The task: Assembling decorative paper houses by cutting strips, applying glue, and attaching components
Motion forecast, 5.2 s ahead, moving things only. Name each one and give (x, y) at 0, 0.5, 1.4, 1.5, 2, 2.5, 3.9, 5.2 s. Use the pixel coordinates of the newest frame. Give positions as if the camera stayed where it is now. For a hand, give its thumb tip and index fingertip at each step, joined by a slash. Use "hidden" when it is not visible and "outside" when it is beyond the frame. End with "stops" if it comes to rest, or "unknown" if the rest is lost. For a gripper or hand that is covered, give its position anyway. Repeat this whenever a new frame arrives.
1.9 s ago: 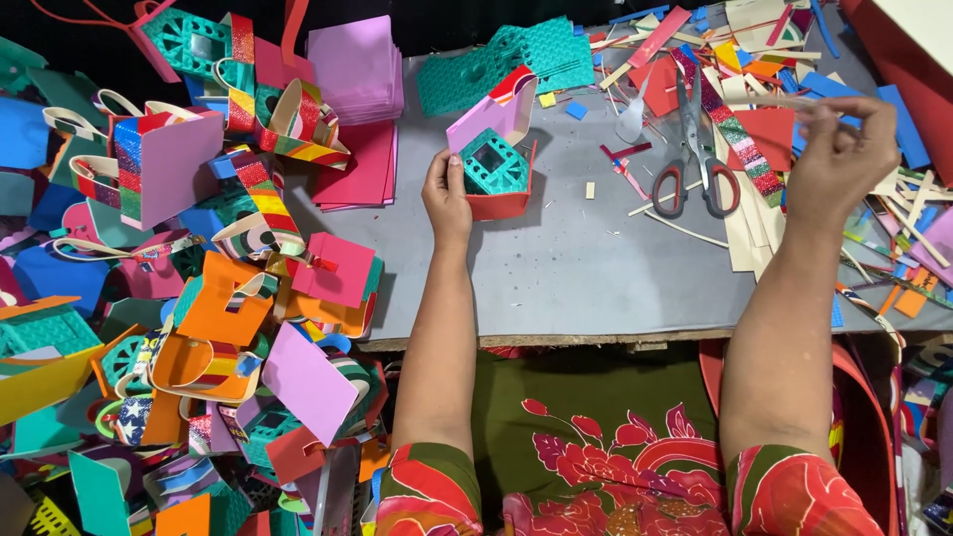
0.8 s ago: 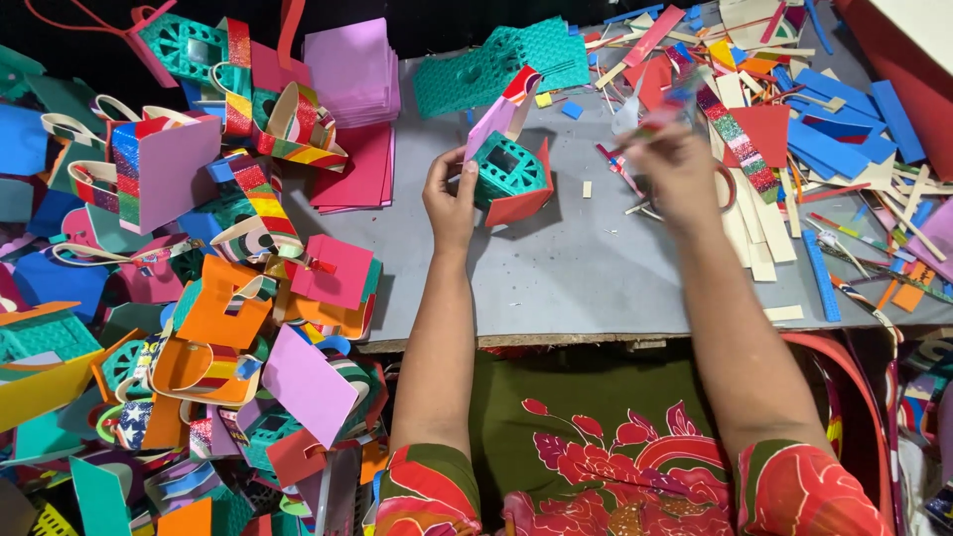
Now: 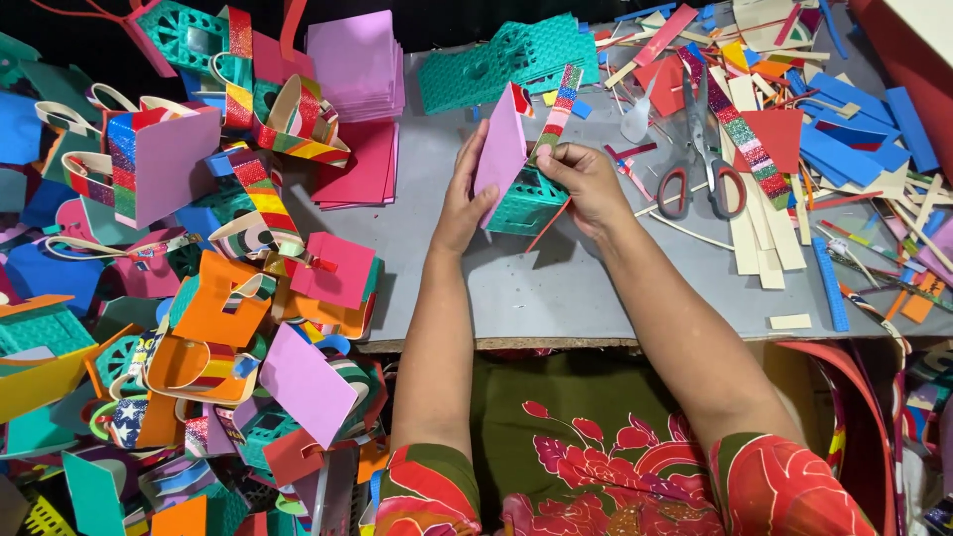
short multicolored glitter strip: (558, 112) (572, 113) (554, 147) (555, 145) (541, 147) (566, 168) (572, 123) (566, 153)
small white glue bottle: (636, 119) (636, 119) (636, 119) (636, 119) (636, 119) (636, 119) (636, 119) (637, 96)
left hand: (502, 189)/(488, 126) (516, 207)/(481, 125) (525, 204)/(492, 133) (525, 202)/(491, 133) (526, 201)/(493, 134) (539, 222)/(491, 138) (529, 209)/(495, 136) (497, 198)/(494, 146)
right hand: (538, 155)/(542, 162) (546, 160)/(560, 160) (525, 194)/(540, 186) (524, 194)/(539, 187) (525, 197)/(538, 190) (555, 173)/(556, 188) (560, 144)/(562, 154) (631, 113)/(637, 79)

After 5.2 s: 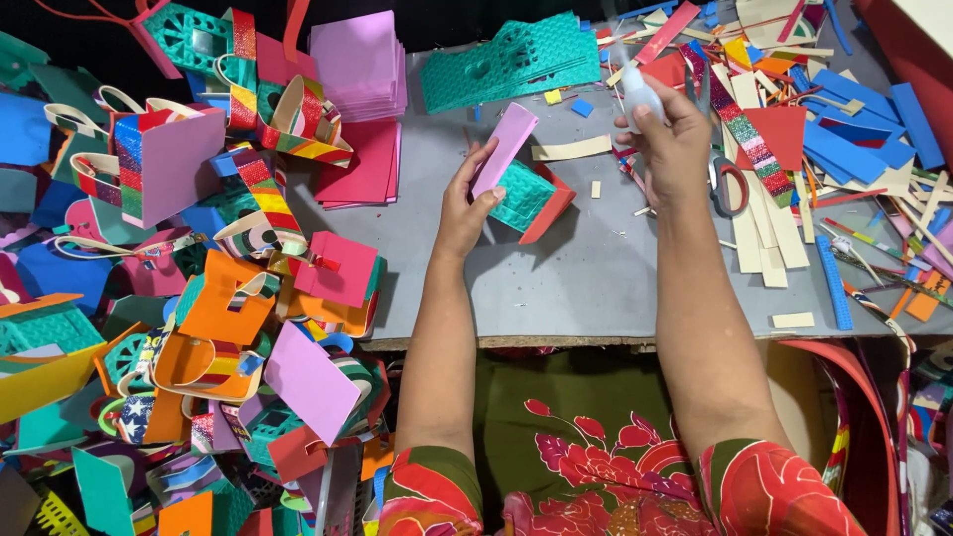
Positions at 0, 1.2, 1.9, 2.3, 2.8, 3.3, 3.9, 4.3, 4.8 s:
small white glue bottle: (640, 94) (622, 128) (622, 127) (620, 128) (621, 127) (618, 128) (625, 125) (630, 120) (640, 116)
right hand: (634, 112)/(640, 77) (625, 120)/(616, 117) (625, 119)/(617, 115) (622, 119)/(613, 115) (622, 119)/(613, 115) (619, 121)/(610, 116) (628, 111)/(621, 114) (635, 112)/(630, 110) (649, 108)/(641, 104)

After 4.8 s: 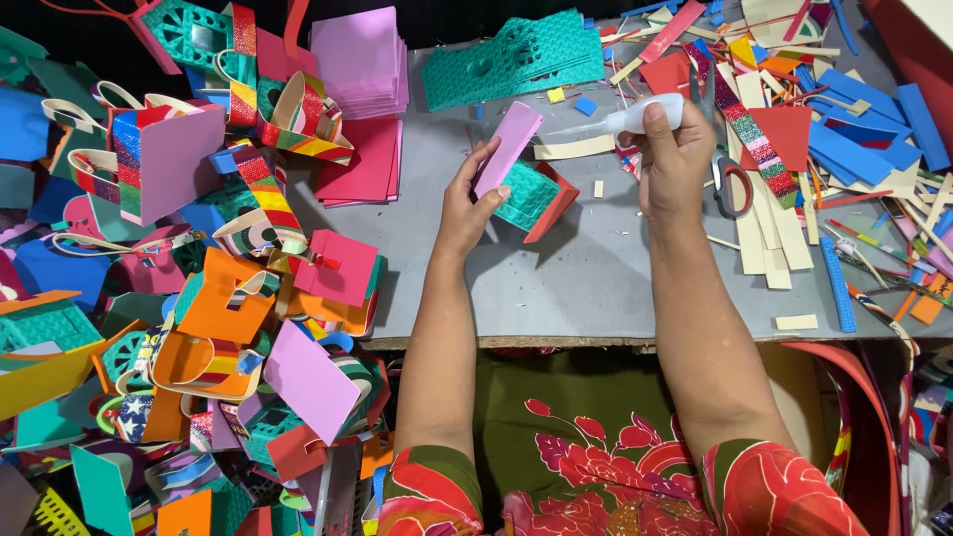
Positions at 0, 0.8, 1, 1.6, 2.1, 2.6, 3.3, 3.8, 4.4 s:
teal paper house with lilac base and red roof: (523, 177) (523, 178) (522, 178) (521, 175) (516, 174) (489, 157) (529, 169) stops
short multicolored glitter strip: (573, 147) (573, 147) (573, 147) (573, 147) (573, 147) (575, 149) (613, 114) (571, 136) (568, 141)
small white glue bottle: (645, 115) (657, 110) (663, 108) (654, 95) (643, 112) (635, 117) stops
left hand: (504, 197)/(498, 145) (504, 195)/(497, 146) (503, 196)/(498, 146) (505, 196)/(487, 137) (493, 189)/(470, 130) (473, 168)/(434, 125) (522, 192)/(500, 136) stops
right hand: (653, 107)/(645, 103) (667, 101)/(656, 105) (675, 97)/(663, 100) (648, 108)/(675, 94) (641, 131)/(678, 80) (588, 165)/(591, 145) (588, 135)/(602, 134) (547, 165)/(566, 158) (547, 166)/(563, 162)

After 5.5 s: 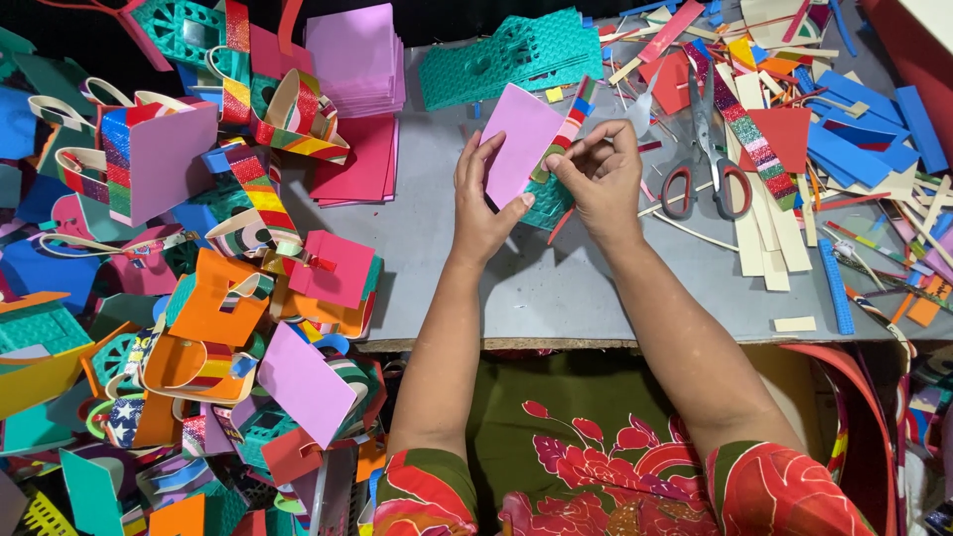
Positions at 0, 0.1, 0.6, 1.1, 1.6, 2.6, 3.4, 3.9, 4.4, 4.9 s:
short multicolored glitter strip: (567, 130) (567, 128) (568, 125) (568, 122) (566, 122) (582, 132) (579, 131) (576, 131) (557, 126) (523, 152)
right hand: (547, 154)/(586, 140) (547, 155)/(582, 143) (547, 154)/(564, 134) (540, 155)/(557, 129) (531, 162)/(557, 128) (554, 158)/(572, 137) (546, 160)/(569, 134) (532, 173)/(568, 132) (541, 164)/(595, 105) (530, 196)/(542, 139)

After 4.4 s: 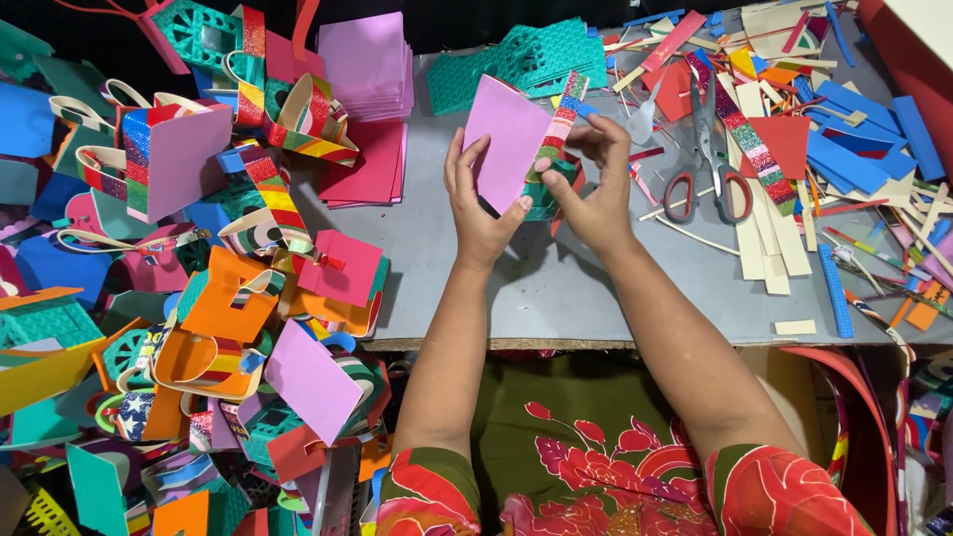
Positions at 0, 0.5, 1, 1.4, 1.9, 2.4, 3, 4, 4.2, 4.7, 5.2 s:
teal paper house with lilac base and red roof: (517, 153) (522, 157) (512, 152) (505, 147) (502, 144) (493, 145) (497, 143) (522, 140) stops
short multicolored glitter strip: (557, 132) (523, 157) (550, 175) (515, 190) (537, 181) (528, 185) (506, 181) (522, 195) (523, 193) (530, 197) (531, 195)
small white glue bottle: (642, 122) (642, 122) (642, 122) (642, 122) (642, 122) (642, 122) (642, 122) (642, 108) (627, 108) (636, 122) (624, 130)
left hand: (533, 200)/(488, 138) (534, 202)/(485, 145) (540, 206)/(484, 143) (473, 164)/(450, 130) (487, 163)/(438, 125) (482, 183)/(438, 131) (514, 187)/(433, 130) (512, 181)/(479, 123) (512, 181)/(483, 121) (555, 211)/(487, 120) (552, 202)/(484, 117)
right hand: (541, 169)/(593, 112) (530, 200)/(542, 145) (540, 208)/(539, 139) (533, 193)/(540, 138) (534, 196)/(534, 193) (521, 199)/(525, 192) (525, 191)/(523, 168) (633, 121)/(641, 97) (625, 124)/(637, 96) (637, 128)/(641, 112) (637, 116)/(627, 116)

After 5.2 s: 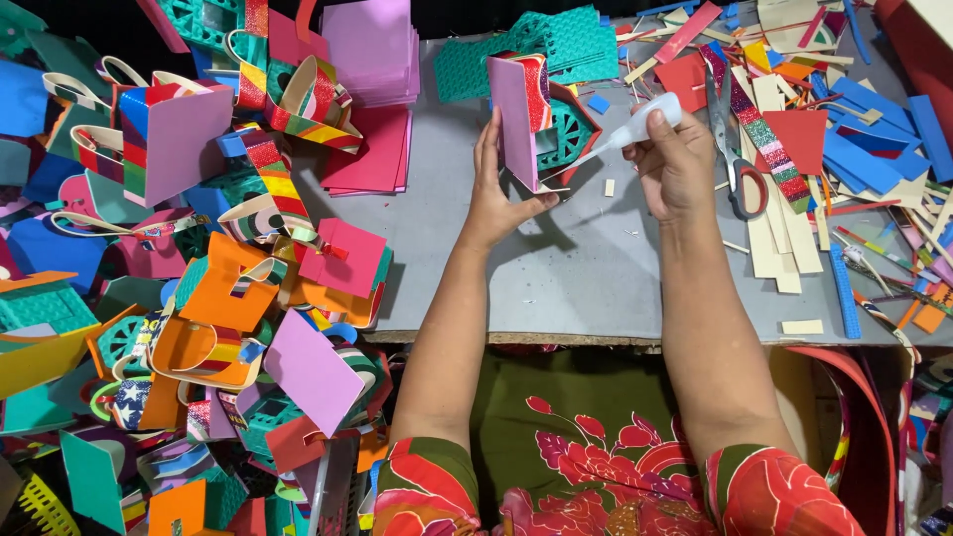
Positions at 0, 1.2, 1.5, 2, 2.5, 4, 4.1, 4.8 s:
small white glue bottle: (645, 122) (641, 126) (642, 124) (649, 120) (650, 119) (686, 104) (684, 99) (659, 110)
right hand: (657, 109)/(646, 109) (649, 114)/(643, 116) (650, 113)/(642, 116) (658, 109)/(649, 110) (657, 109)/(649, 108) (689, 105)/(694, 85) (681, 98)/(699, 86) (648, 133)/(696, 76)

